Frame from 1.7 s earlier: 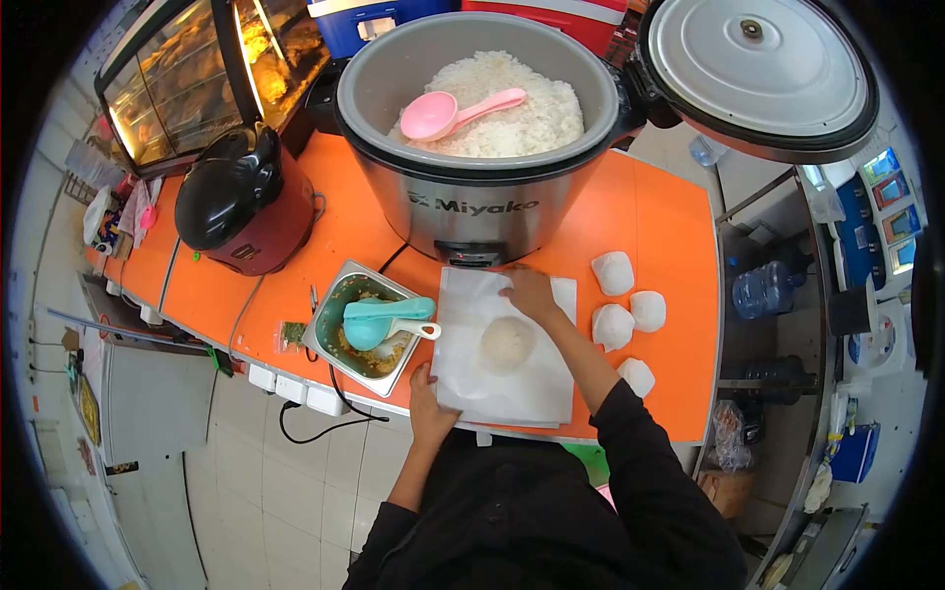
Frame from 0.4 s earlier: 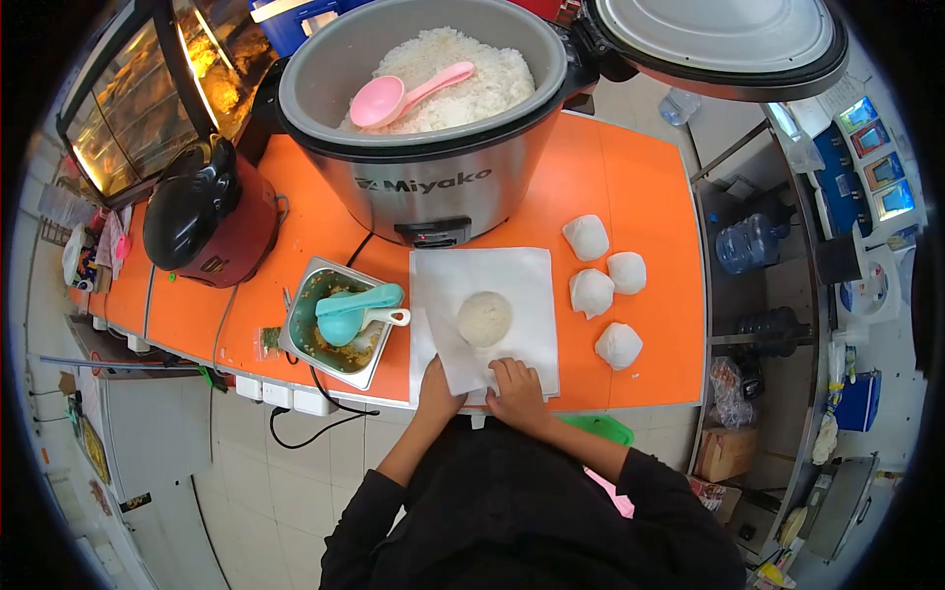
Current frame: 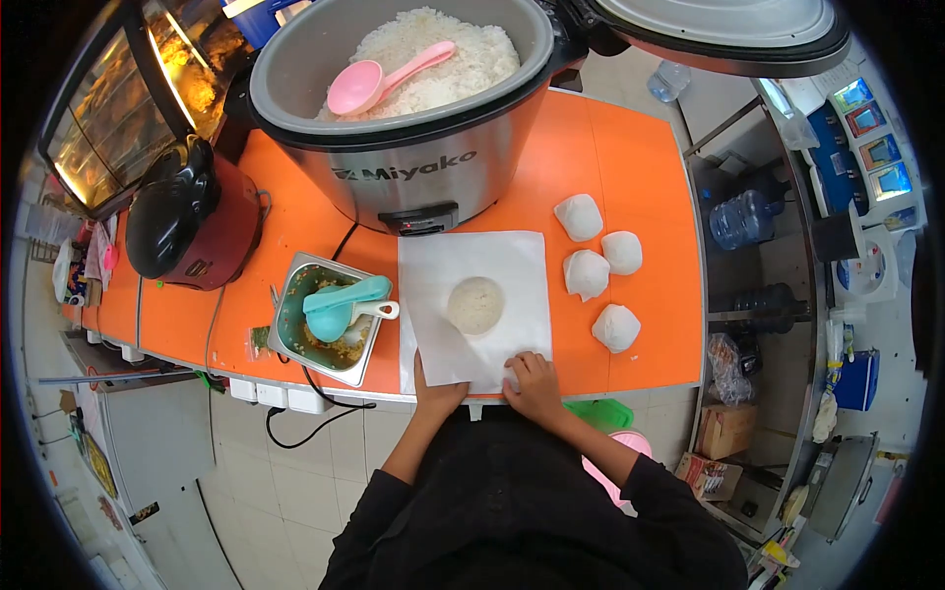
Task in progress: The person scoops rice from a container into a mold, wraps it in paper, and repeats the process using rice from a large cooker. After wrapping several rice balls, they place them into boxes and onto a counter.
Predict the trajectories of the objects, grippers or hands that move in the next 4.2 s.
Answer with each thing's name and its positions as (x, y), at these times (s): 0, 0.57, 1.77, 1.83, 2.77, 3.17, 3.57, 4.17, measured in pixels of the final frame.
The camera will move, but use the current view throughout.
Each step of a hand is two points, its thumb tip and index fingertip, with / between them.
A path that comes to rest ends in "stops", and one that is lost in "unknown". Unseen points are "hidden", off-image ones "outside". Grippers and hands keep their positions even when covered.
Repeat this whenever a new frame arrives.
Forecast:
rice ball wrapped in white paper: (475, 304) (475, 304) (475, 304) (475, 304) (480, 336) stops
white wrapping paper sheet: (477, 313) (477, 314) (478, 338) stops
left hand: (466, 372)/(457, 347) (457, 360)/(438, 329) (481, 385)/(483, 358) (497, 392)/(500, 363) (471, 389)/(463, 364) (449, 368)/(449, 354) (452, 350)/(442, 327) (458, 360)/(451, 329)
right hand: (507, 385)/(507, 364) (492, 382)/(485, 367) (500, 292)/(503, 275) (486, 279)/(487, 260) (473, 382)/(477, 344) (511, 370)/(520, 341) (524, 333)/(536, 307) (516, 344)/(509, 323)

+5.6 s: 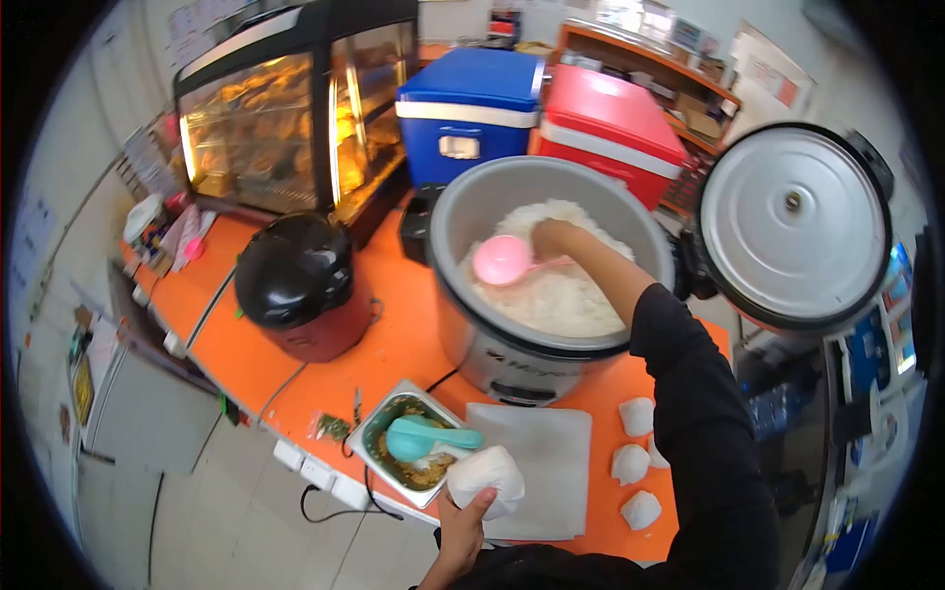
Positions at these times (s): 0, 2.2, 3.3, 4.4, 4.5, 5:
rice ball wrapped in white paper: (486, 481) hidden (593, 515) (571, 519) (575, 519) (604, 531)
rice ball wrapped in white paper: (639, 510) (639, 510) (604, 535) (587, 511) (591, 511) (593, 556)
rice ball wrapped in white paper: (657, 453) (657, 453) (657, 453) (656, 466) (665, 474) outside
pink plastic rice scoop: (508, 261) (523, 471) stops
large rice cooker lid: (793, 224) (565, 232) stops
left hand: (485, 487)/(469, 458) (260, 473)/(270, 443) (597, 515)/(588, 500) (578, 517)/(571, 496) (584, 514)/(577, 491) (602, 563)/(606, 527)
right hand: (536, 253)/(538, 245) (434, 333)/(456, 284) (601, 536)/(623, 528) (645, 468)/(667, 453) (660, 472)/(680, 456) outside/(653, 572)

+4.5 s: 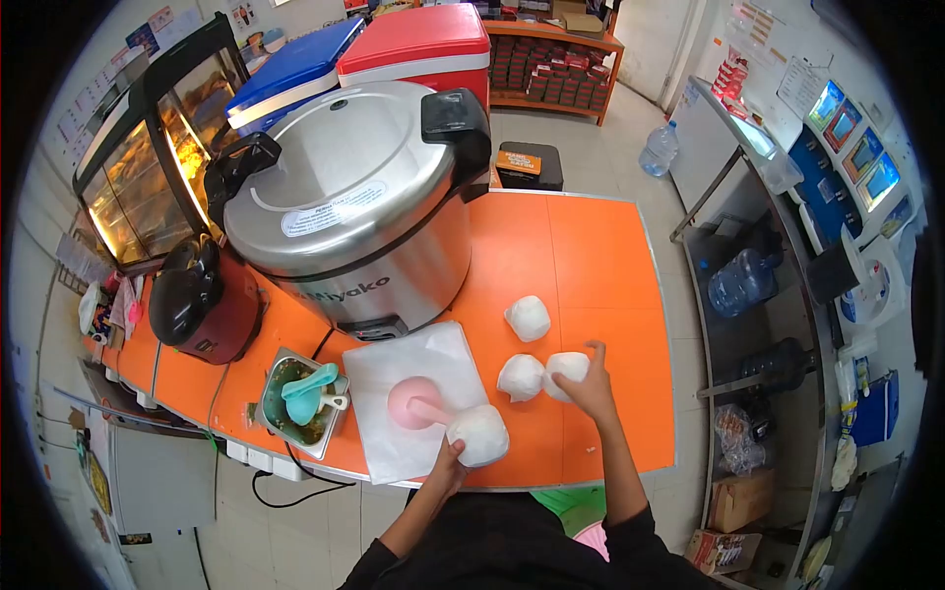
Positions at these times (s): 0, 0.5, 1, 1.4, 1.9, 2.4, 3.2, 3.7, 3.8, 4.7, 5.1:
rice ball wrapped in white paper: (462, 445) (476, 454) (451, 466) (428, 476) (398, 488) (438, 581) outside hidden hidden hidden hidden
rice ball wrapped in white paper: (480, 434) (471, 486) (444, 499) (421, 509) (390, 522) outside hidden hidden hidden hidden hidden
rice ball wrapped in white paper: (567, 376) (482, 529) (451, 541) (427, 550) (400, 559) outside outside hidden hidden hidden hidden
rice ball wrapped in white paper: (520, 378) (520, 378) (505, 387) (530, 328) (522, 344) (547, 471) outside (782, 575) (799, 533) (748, 176) (644, 63)
rice ball wrapped in white paper: (527, 319) (527, 319) (527, 319) (527, 319) (509, 352) (591, 532) outside (766, 568) (778, 530) (730, 185) (630, 73)
left hand: (458, 437)/(468, 415) (482, 493)/(486, 450) unknown
right hand: (559, 374)/(585, 351) (530, 572)/(480, 505) (498, 406)/(513, 371) (537, 349)/(527, 297) (518, 360)/(512, 319) (551, 474)/(555, 446) outside (803, 540)/(797, 521) (814, 499)/(804, 481) (744, 158)/(727, 154) (653, 62)/(635, 61)

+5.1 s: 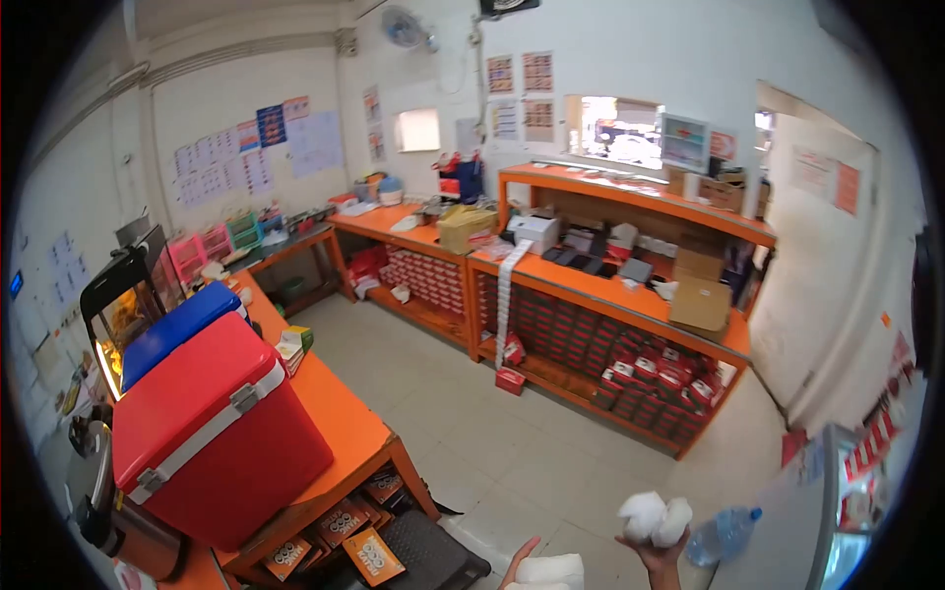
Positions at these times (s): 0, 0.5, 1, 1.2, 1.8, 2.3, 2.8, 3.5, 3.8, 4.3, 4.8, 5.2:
rice ball wrapped in white paper: hidden (483, 319) (370, 259) (332, 251) (281, 296) (269, 298) (272, 338) stops
rice ball wrapped in white paper: hidden (483, 334) (377, 266) (338, 257) (294, 293) (269, 286) (270, 330) stops
rice ball wrapped in white paper: hidden hidden (382, 261) (343, 252) (302, 280) (259, 269) (265, 321) stops
rice ball wrapped in white paper: (672, 521) (570, 352) (397, 262) (337, 270) (243, 307) (248, 315) (248, 315) (248, 315) (248, 315) (248, 315) (248, 315) (257, 312)
rice ball wrapped in white paper: (641, 516) (554, 364) (389, 276) (333, 284) (252, 320) stops
right hand: (691, 528)/(663, 503) (560, 344)/(546, 343) (401, 254)/(391, 263) (340, 262)/(332, 272) (241, 304)/(240, 312) (263, 262)/(253, 279) (264, 318)/(264, 329) unknown

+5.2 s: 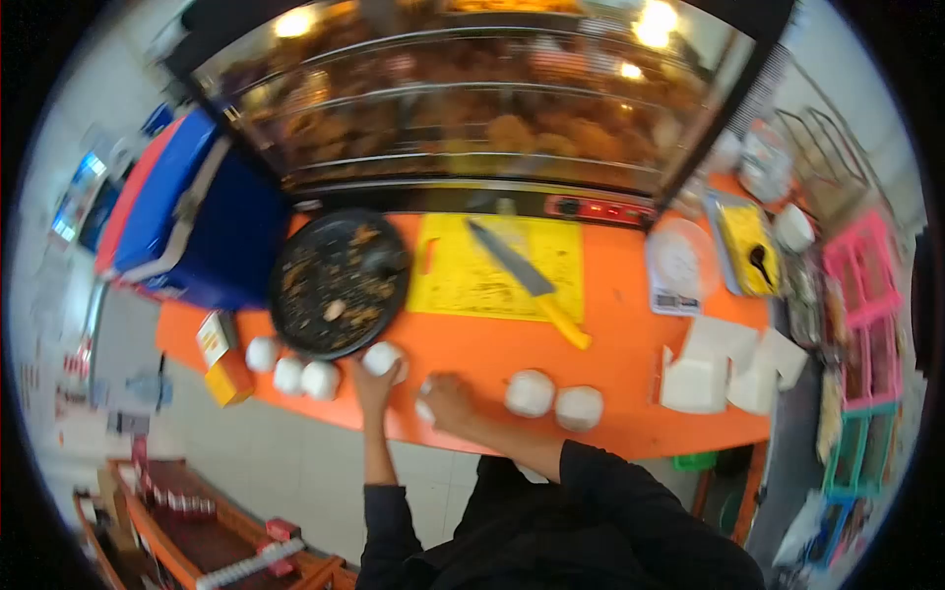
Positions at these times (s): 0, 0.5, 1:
rice ball wrapped in white paper: (430, 401) (690, 373) (752, 382)
rice ball wrapped in white paper: (384, 361) (389, 396) (735, 416)
left hand: (400, 362)/(362, 351) (417, 399)/(379, 389) (744, 435)/(734, 397)
right hand: (436, 420)/(423, 387) (683, 385)/(703, 365) (738, 424)/(735, 392)

